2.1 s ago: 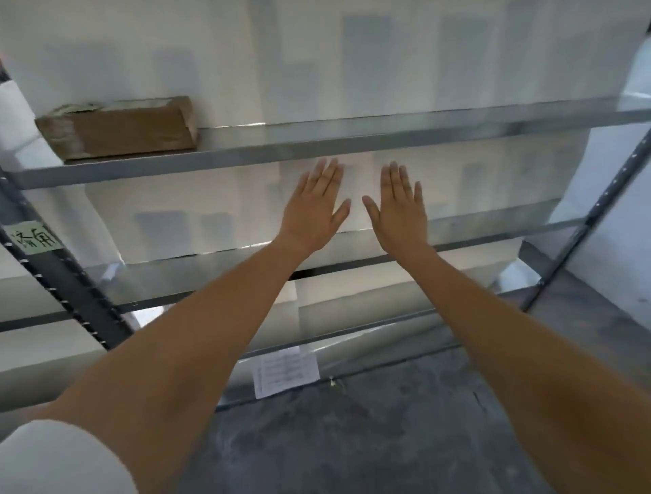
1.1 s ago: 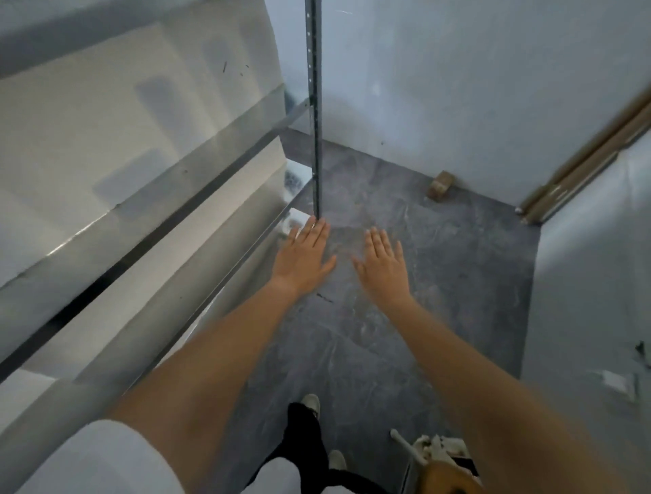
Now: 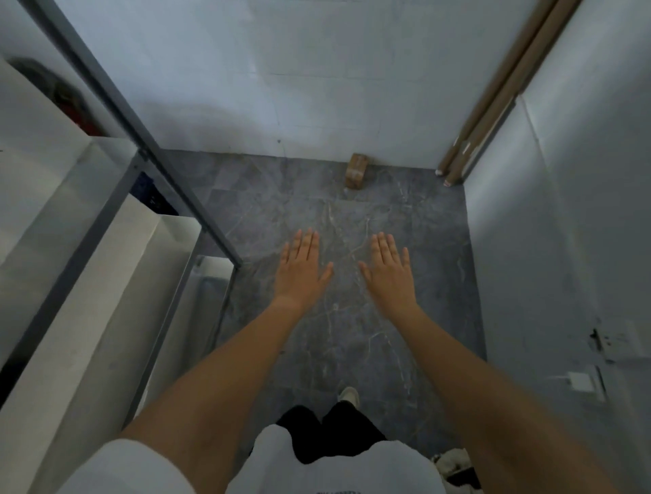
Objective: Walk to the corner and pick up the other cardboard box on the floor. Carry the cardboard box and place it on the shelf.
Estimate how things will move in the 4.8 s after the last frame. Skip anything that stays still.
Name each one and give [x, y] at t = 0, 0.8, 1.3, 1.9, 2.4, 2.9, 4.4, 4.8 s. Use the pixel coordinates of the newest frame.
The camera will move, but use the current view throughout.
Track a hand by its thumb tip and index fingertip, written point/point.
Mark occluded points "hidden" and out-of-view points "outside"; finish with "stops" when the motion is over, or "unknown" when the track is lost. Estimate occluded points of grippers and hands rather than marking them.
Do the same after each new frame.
small cardboard box with green 济南 note: [356, 171] [356, 171] [356, 171] [356, 171] [356, 171] [356, 171] [368, 31] outside
left hand: [329, 260]/[312, 230] [335, 151]/[324, 130] [364, 108]/[355, 93] [364, 88]/[356, 82] [351, 88]/[345, 86] [348, 141]/[345, 142] [354, 10]/[354, 18] outside
right hand: [362, 259]/[378, 234] [364, 162]/[377, 147] [388, 119]/[399, 108] [383, 96]/[390, 98] [375, 97]/[380, 103] [372, 150]/[375, 153] [381, 10]/[377, 35] outside

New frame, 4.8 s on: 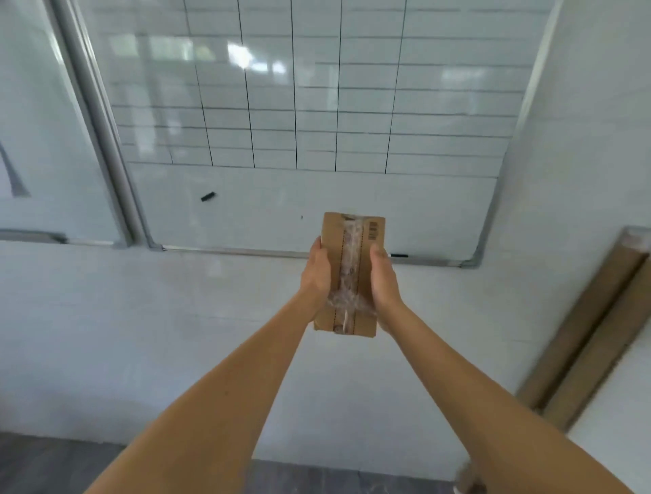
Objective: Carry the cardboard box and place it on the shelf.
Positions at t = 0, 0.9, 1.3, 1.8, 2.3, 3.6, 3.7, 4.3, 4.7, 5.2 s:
small cardboard box with green 济南 note: [349, 274] [411, 146] [408, 133] [430, 118] [431, 130] [424, 139] [427, 148] [447, 130] [415, 128] [403, 123]
left hand: [323, 244]/[329, 236] [395, 107]/[377, 105] [438, 73]/[354, 98] [415, 51]/[403, 81] [449, 97]/[402, 115] [409, 138]/[406, 147] [408, 147]/[410, 151] [384, 143]/[348, 156] [369, 127]/[353, 135] [389, 85]/[346, 65]
right hand: [372, 238]/[363, 244] [463, 123]/[431, 122] [421, 103]/[435, 112] [467, 91]/[415, 108] [452, 91]/[464, 109] [469, 97]/[494, 86] [495, 69]/[493, 86] [490, 101]/[487, 121] [462, 128]/[455, 144] [413, 144]/[420, 164]

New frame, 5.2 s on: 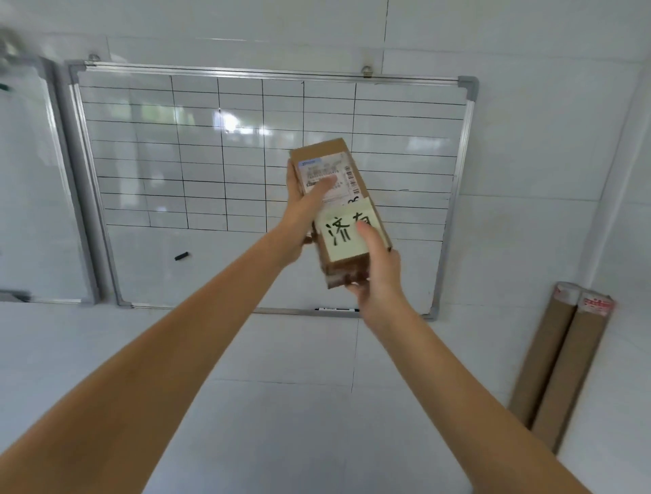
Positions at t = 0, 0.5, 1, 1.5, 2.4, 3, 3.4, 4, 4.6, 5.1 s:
small cardboard box with green 济南 note: [340, 213] [336, 197] [351, 205] [294, 245] [58, 378] hidden hidden hidden hidden hidden
left hand: [331, 182]/[300, 164] [316, 175]/[298, 151] [325, 174]/[325, 169] [255, 214]/[273, 201] outside/[12, 344] unknown
right hand: [351, 227]/[361, 240] [355, 217]/[356, 204] [370, 187]/[372, 173] [316, 223]/[302, 218] [69, 340]/[48, 355] unknown

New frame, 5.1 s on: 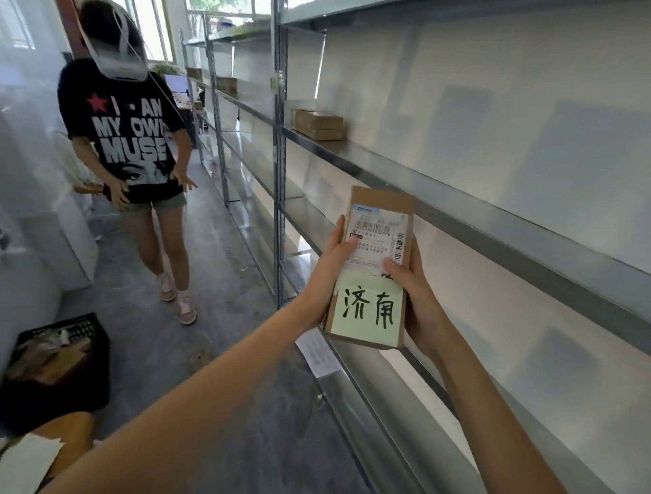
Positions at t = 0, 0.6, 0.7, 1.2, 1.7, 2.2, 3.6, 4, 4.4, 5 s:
small cardboard box with green 济南 note: [371, 267] [285, 228] [282, 225] [276, 194] [261, 180] [232, 164] [258, 139] [242, 121] [234, 115] [225, 124]
left hand: [358, 253]/[351, 228] [272, 210]/[277, 196] [270, 208]/[274, 194] [266, 180]/[266, 170] [252, 171]/[252, 160] [223, 153]/[225, 144] [256, 130]/[266, 128] [238, 110]/[251, 106] [224, 103]/[241, 104] [221, 110]/[231, 117]
right hand: [376, 260]/[391, 228] [284, 201]/[296, 206] [282, 198]/[292, 207] [274, 173]/[280, 187] [258, 159]/[263, 173] [232, 144]/[237, 155] [249, 120]/[271, 135] [241, 107]/[255, 109] [235, 104]/[248, 105] [223, 102]/[248, 104]

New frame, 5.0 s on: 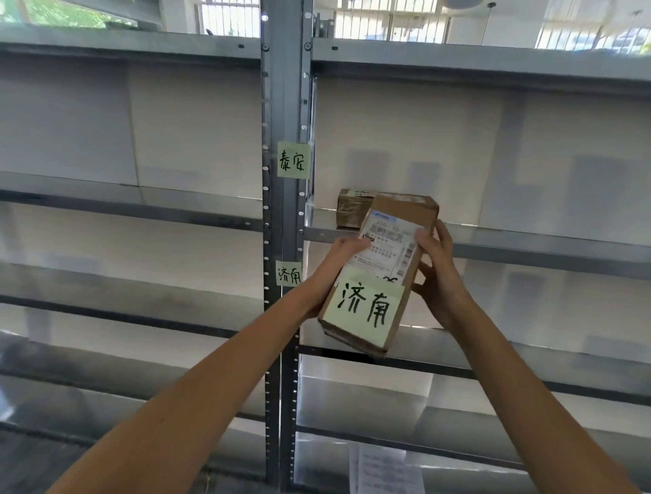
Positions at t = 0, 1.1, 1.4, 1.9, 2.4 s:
small cardboard box with green 济南 note: [378, 275] [379, 324] [371, 319] [366, 319] [365, 318]
left hand: [377, 250]/[371, 255] [338, 312]/[351, 312] [340, 306]/[344, 304] [337, 309]/[338, 309] [333, 303]/[331, 311]
right hand: [414, 235]/[423, 220] [416, 320]/[413, 331] [399, 318]/[396, 328] [393, 317]/[389, 326] [393, 316]/[390, 326]

